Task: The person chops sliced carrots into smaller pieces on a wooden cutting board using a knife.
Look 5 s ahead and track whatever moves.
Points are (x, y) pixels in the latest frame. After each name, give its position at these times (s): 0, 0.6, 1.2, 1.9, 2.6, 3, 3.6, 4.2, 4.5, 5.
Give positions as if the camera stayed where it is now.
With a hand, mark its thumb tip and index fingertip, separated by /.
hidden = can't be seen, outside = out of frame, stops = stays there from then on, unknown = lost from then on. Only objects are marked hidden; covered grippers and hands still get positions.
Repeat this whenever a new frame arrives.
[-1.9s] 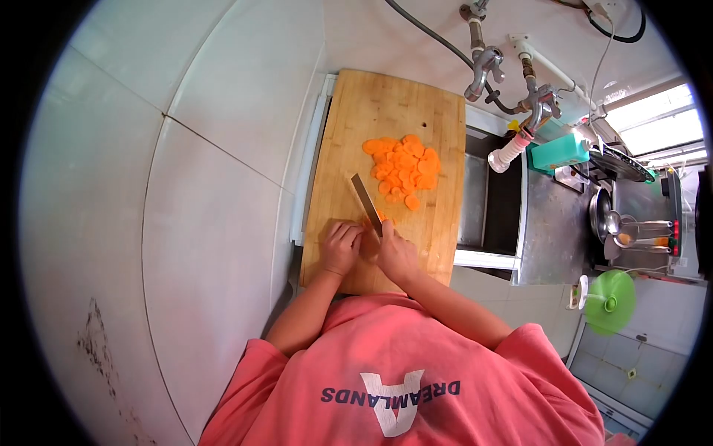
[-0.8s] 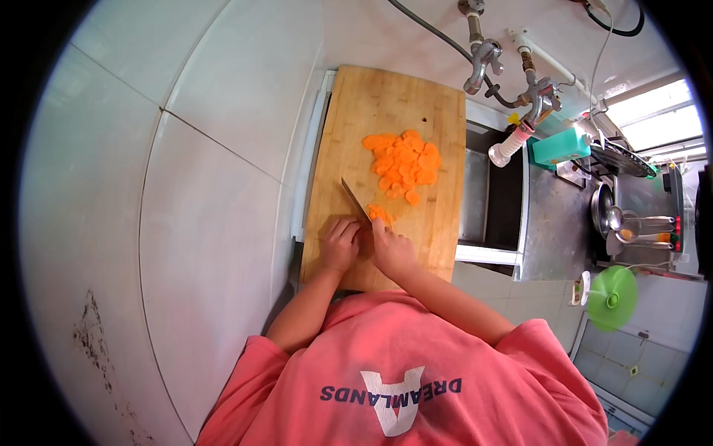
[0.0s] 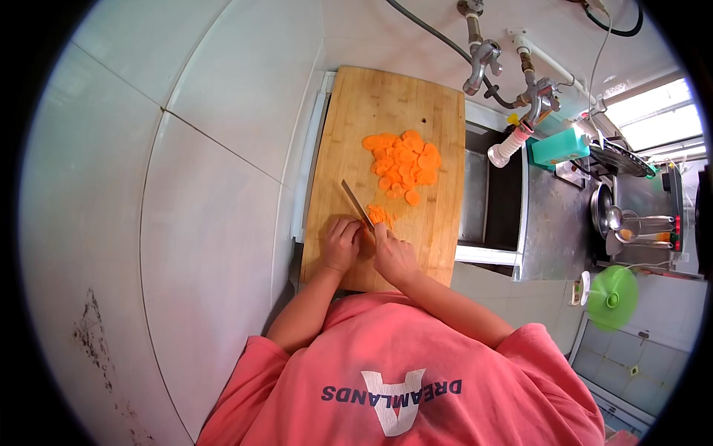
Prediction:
cleaver with black handle: (359, 207) (356, 207) (371, 206) (364, 217) (372, 212) (372, 215) (368, 206) (370, 204) (370, 200) (367, 200)
small bunch of carrot pieces: (377, 216) (375, 217) (376, 216) (375, 219) (380, 219) (382, 217) (382, 215) (382, 215) (362, 220) (362, 220)
left hand: (358, 231)/(360, 226) (356, 230)/(358, 226) (359, 228)/(361, 225) (355, 236)/(353, 226) (365, 247)/(362, 230) (358, 239)/(362, 227) (357, 235)/(359, 225) (366, 241)/(363, 229) (361, 227)/(358, 213) (352, 228)/(349, 215)
right hand: (379, 253)/(381, 235) (378, 251)/(378, 229) (392, 246)/(393, 233) (390, 252)/(390, 237) (395, 256)/(395, 242) (394, 257)/(395, 243) (385, 248)/(389, 229) (383, 243)/(390, 227) (386, 239)/(390, 225) (384, 241)/(388, 220)

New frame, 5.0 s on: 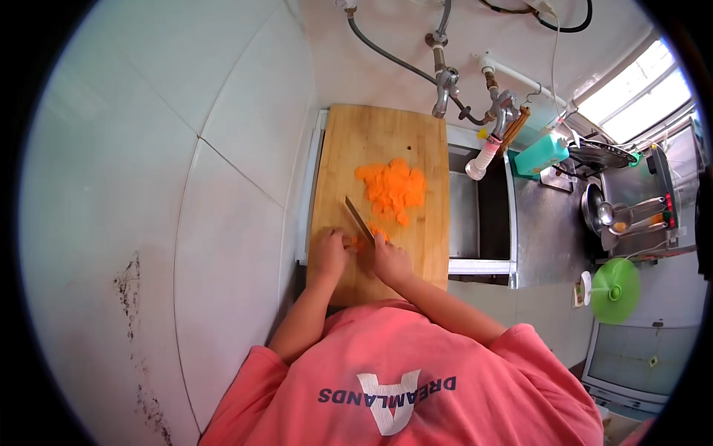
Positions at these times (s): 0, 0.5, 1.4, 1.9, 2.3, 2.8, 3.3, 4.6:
small bunch of carrot pieces: (358, 241) (363, 238) (358, 241) (371, 234) (374, 234) (366, 240) (367, 237) (373, 235)
left hand: (349, 249)/(346, 237) (347, 242)/(346, 241) (356, 244)/(351, 236) (361, 248)/(357, 239) (360, 249)/(363, 236) (358, 251)/(358, 242) stops

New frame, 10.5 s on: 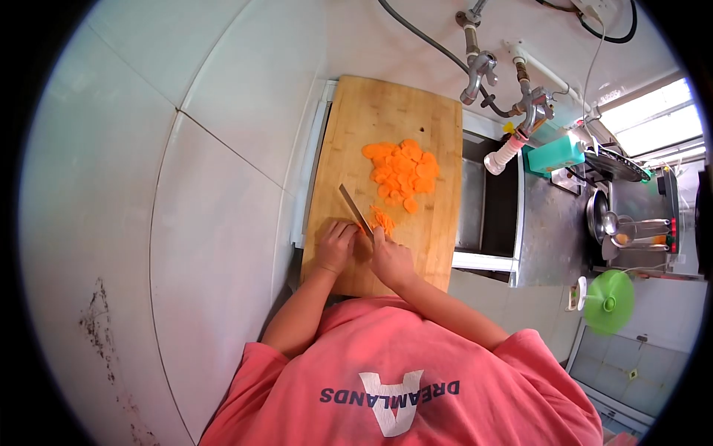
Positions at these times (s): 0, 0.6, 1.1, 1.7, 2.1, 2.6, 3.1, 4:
cleaver with black handle: (356, 212) (355, 214) (353, 214) (363, 212) (357, 216) (354, 216) (373, 213) (387, 204)
left hand: (352, 233)/(356, 228) (351, 234)/(355, 228) (350, 235)/(354, 229) (354, 230)/(355, 227) (353, 232)/(355, 228) (350, 233)/(354, 228) (359, 237)/(358, 231) (365, 227)/(365, 220)
right hand: (375, 255)/(380, 241) (378, 254)/(379, 241) (373, 259)/(376, 233) (379, 258)/(384, 236) (378, 257)/(380, 242) (376, 260)/(378, 238) (385, 250)/(392, 241) (399, 239)/(406, 232)

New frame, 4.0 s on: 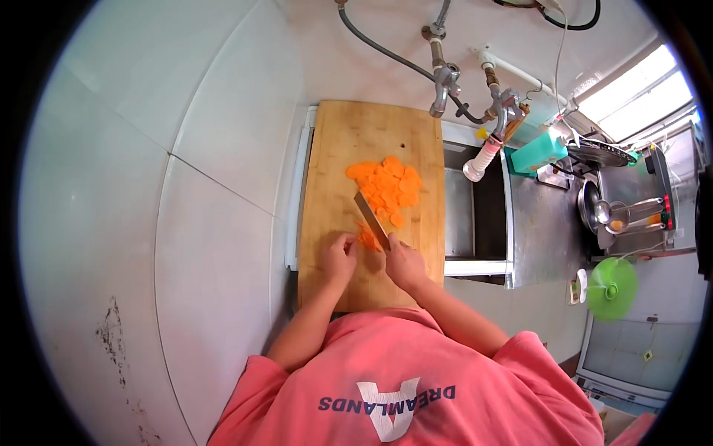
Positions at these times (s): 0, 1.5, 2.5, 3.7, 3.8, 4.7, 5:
cleaver with black handle: (373, 221) (383, 251) (373, 272) (392, 223) stops
left hand: (355, 245)/(354, 239) (362, 217)/(352, 203) (359, 235)/(345, 214) (368, 240)/(359, 246) (376, 241)/(366, 248) (370, 253)/(374, 232) (371, 262)/(374, 240)
right hand: (387, 253)/(393, 246) (413, 258)/(409, 253) (404, 270)/(406, 269) (401, 257)/(411, 260) stops

